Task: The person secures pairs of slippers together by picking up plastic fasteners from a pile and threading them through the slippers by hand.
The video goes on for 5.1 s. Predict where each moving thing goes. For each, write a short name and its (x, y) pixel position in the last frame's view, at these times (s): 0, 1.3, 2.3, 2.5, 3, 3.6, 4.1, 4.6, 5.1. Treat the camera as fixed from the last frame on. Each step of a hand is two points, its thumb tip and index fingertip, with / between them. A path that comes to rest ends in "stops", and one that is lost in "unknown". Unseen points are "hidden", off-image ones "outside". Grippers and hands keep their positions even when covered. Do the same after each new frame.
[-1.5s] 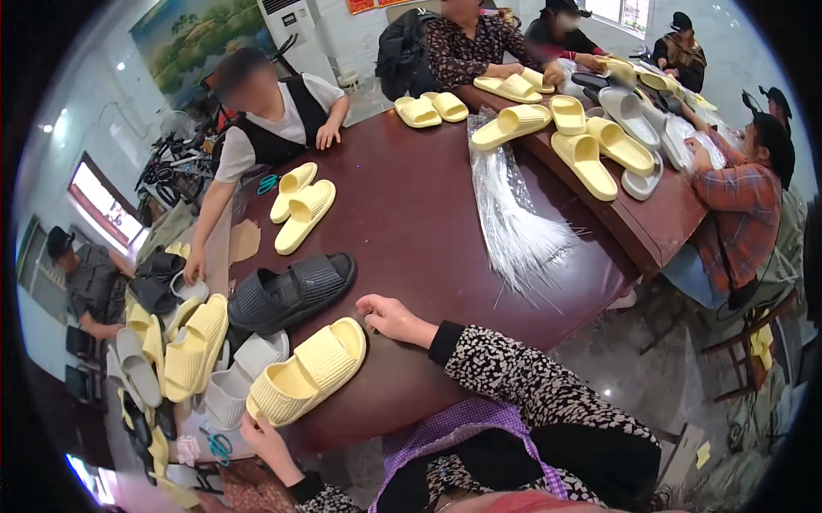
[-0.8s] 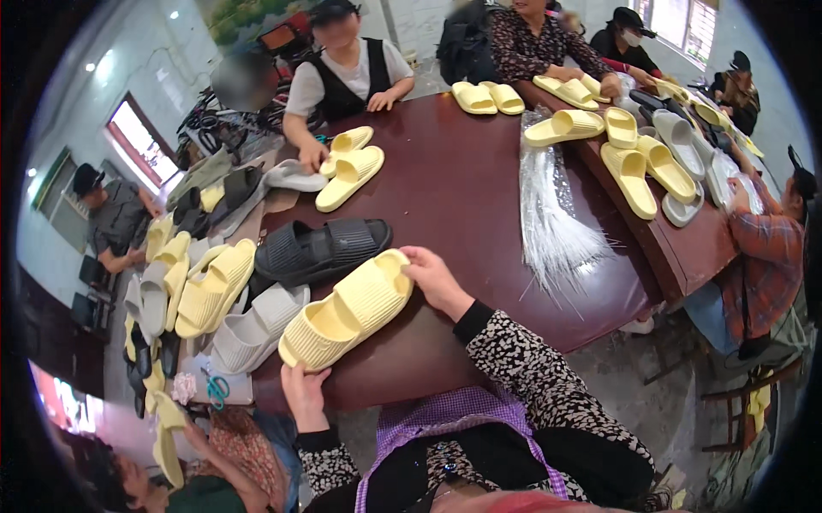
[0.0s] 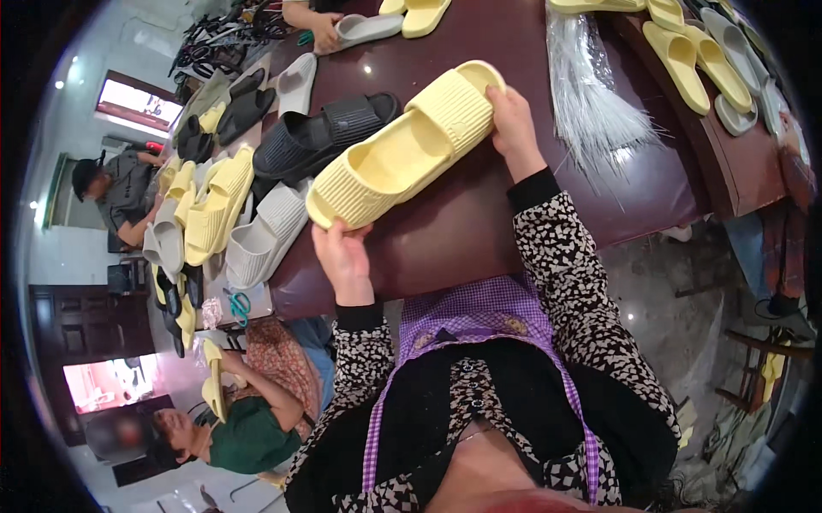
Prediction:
yellow slipper: (366, 183) (393, 204) (395, 192) stops
yellow slipper: (443, 122) (462, 167) stops
thin white plastic fastener: hidden hidden hidden hidden (546, 187) (527, 168) (506, 167) (434, 163) (344, 164)
left hand: (335, 214)/(330, 200) (421, 177)/(412, 154) (426, 188)/(422, 175) (425, 180)/(422, 164) (531, 191)/(543, 169) (514, 178)/(517, 179) (494, 190)/(499, 192) (410, 207)/(413, 205) (359, 200)/(370, 200)
right hand: (485, 86)/(474, 83) (545, 122)/(544, 107) (565, 170)/(563, 166) (570, 167)/(568, 163) (557, 198)/(553, 194) (542, 176)/(544, 143) (539, 149)/(542, 126) (541, 147)/(546, 126) (550, 160)/(550, 147)

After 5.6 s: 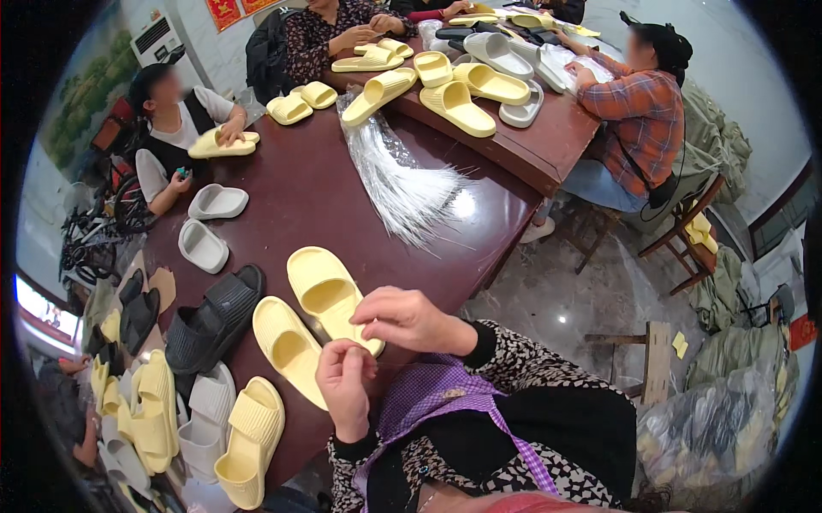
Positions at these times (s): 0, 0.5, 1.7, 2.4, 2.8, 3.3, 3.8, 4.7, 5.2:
yellow slipper: (292, 350) (292, 350) (292, 350) (292, 350) (305, 352) (309, 344) (309, 347) (321, 362) (321, 362)
thin white plastic fastener: (357, 336) (379, 332) (362, 342) (326, 246) (323, 248) (291, 244) (279, 280) (278, 276) (283, 292)
left hand: (352, 346)/(355, 345) (355, 355)/(356, 353) (362, 376)/(358, 378) (332, 341)/(329, 344) (333, 350)/(330, 350) (341, 335)/(336, 331) (350, 340)/(343, 336) (278, 311)/(273, 297) (292, 296)/(296, 296)
right hand: (365, 330)/(360, 322) (386, 289)/(376, 290) (356, 298)/(364, 294) (334, 242)/(340, 238) (329, 239)/(334, 236) (295, 242)/(294, 248) (290, 270)/(287, 269) (288, 267)/(286, 263) (292, 295)/(290, 290)

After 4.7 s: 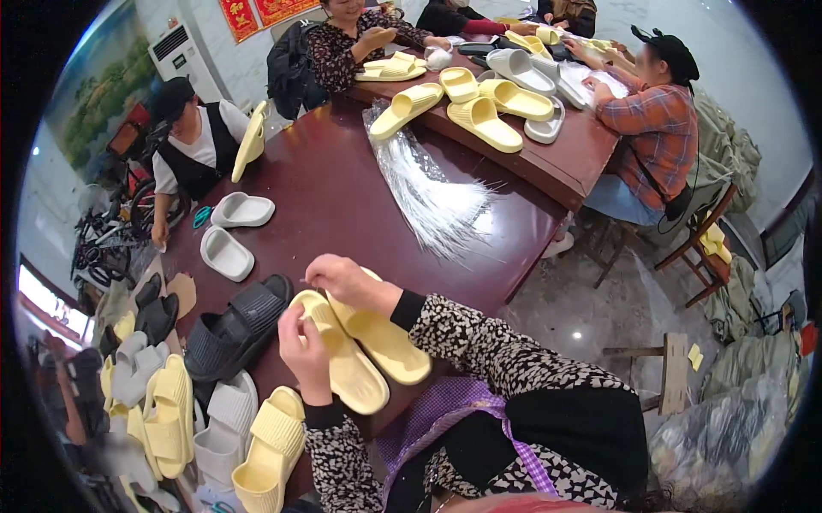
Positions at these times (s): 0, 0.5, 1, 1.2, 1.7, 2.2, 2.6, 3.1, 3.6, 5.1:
yellow slipper: (342, 355) (342, 355) (342, 355) (342, 355) (342, 355) (342, 355) (342, 355) (342, 355) (342, 355) (451, 88)
yellow slipper: (383, 333) (383, 333) (383, 333) (383, 333) (383, 333) (383, 333) (383, 333) (383, 333) (383, 333) (492, 90)
thin white plastic fastener: (304, 289) (309, 303) (315, 294) (314, 298) (317, 301) (318, 302) (324, 306) (309, 285) hidden hidden
left hand: (304, 320)/(300, 306) (317, 308)/(321, 308) (307, 303)/(313, 300) (310, 305)/(314, 302) (307, 305)/(313, 301) (308, 304)/(315, 304) (315, 305)/(320, 306) (302, 299)/(305, 291) (290, 329)/(288, 325) (294, 328)/(291, 323)
right hand: (314, 282)/(312, 278) (317, 306)/(315, 301) (322, 287)/(317, 285) (322, 288)/(318, 287) (322, 295)/(319, 294) (321, 296)/(319, 295) (326, 298)/(325, 299) (325, 279)/(320, 278) (384, 278)/(377, 271) (463, 61)/(459, 52)

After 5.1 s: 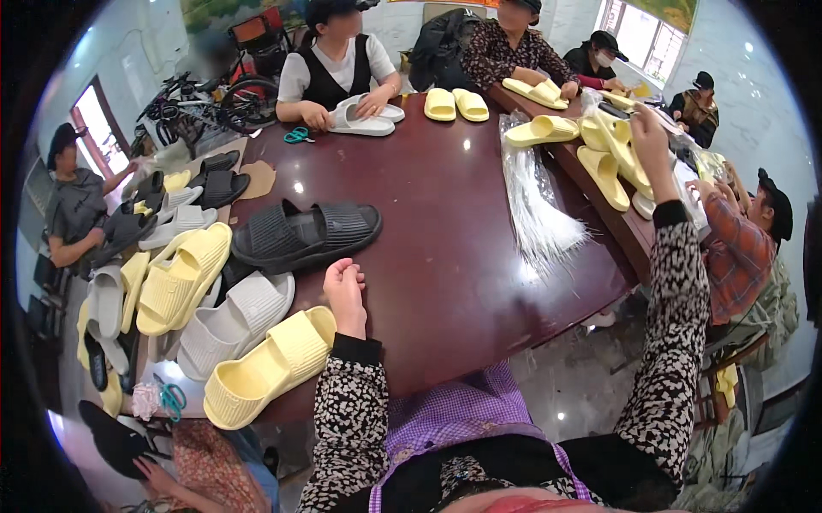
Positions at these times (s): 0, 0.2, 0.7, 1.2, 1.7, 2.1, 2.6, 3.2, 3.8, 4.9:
yellow slipper: (627, 154) (642, 168) stops
yellow slipper: (245, 383) (245, 383) (245, 383) (245, 383) (245, 383) (245, 383) (260, 377) (354, 333) (412, 307) (408, 298)
yellow slipper: (298, 346) (298, 346) (298, 346) (298, 346) (298, 346) (298, 346) (298, 346) (439, 284) (529, 274) (454, 276)
right hand: (632, 120)/(631, 110) (571, 172)/(559, 155) (516, 435)/(508, 418) (603, 478)/(595, 467) (695, 415)/(683, 404) (523, 287)/(513, 271) (377, 327)/(364, 315) (467, 277)/(456, 254) (553, 232)/(543, 224) (457, 236)/(456, 223)

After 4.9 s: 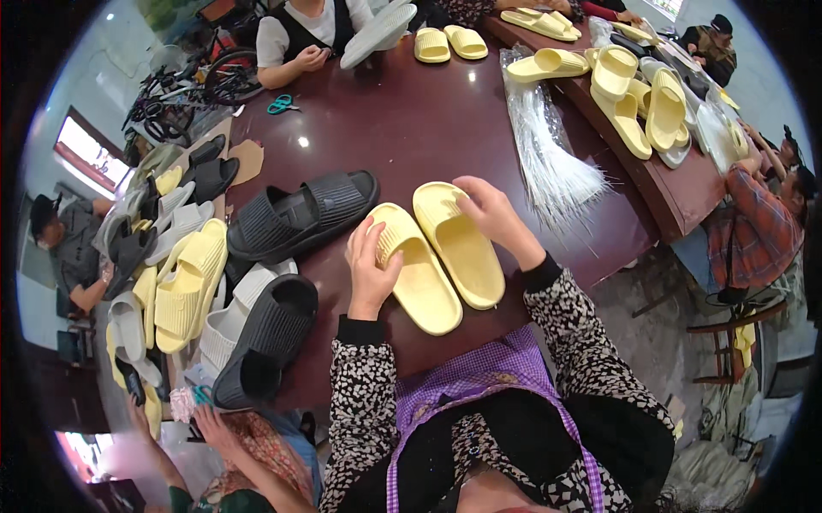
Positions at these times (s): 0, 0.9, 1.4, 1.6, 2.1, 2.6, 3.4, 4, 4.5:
thin white plastic fastener: hidden hidden hidden hidden hidden hidden hidden (548, 260) (563, 277)
left hand: (397, 254)/(383, 226) (380, 252)/(374, 233) (379, 252)/(376, 237) (375, 251)/(372, 237) (367, 247)/(365, 235) (365, 246)/(362, 234) (365, 248)/(362, 235) (533, 262)/(540, 247) (519, 270)/(523, 263)
right hand: (459, 197)/(458, 181) (532, 227)/(529, 221) (528, 231)/(526, 226) (528, 229)/(525, 224) (582, 223)/(584, 216) (554, 205)/(558, 205) (561, 215)/(565, 220) (561, 270)/(561, 271) (607, 290)/(607, 293)

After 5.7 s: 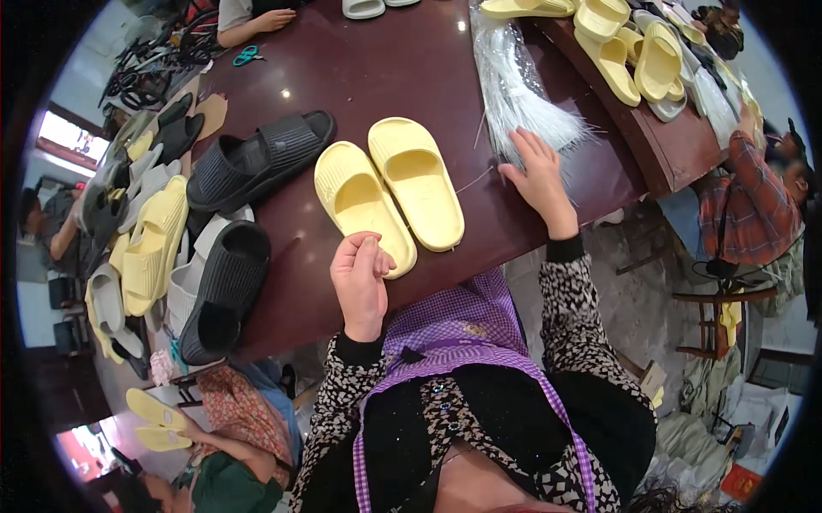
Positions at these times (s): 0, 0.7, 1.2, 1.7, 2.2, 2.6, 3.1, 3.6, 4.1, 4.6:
thin white plastic fastener: (443, 203) (481, 184) (461, 247) (460, 265) (420, 202) (432, 172) (404, 112) (383, 124) (356, 147) (344, 145)
left hand: (368, 236)/(377, 234) (426, 241)/(429, 241) (429, 276)/(432, 266) (432, 281)/(433, 273) (406, 216)/(404, 214) (391, 204)/(389, 203) stops
right hand: (512, 159)/(512, 136) (455, 217)/(453, 219) (493, 199)/(482, 205) (475, 216)/(478, 218) (436, 171)/(439, 170) (452, 156)/(455, 155) (416, 116)/(424, 116) (401, 126)/(401, 123) (363, 147)/(363, 145) (358, 147)/(358, 149)

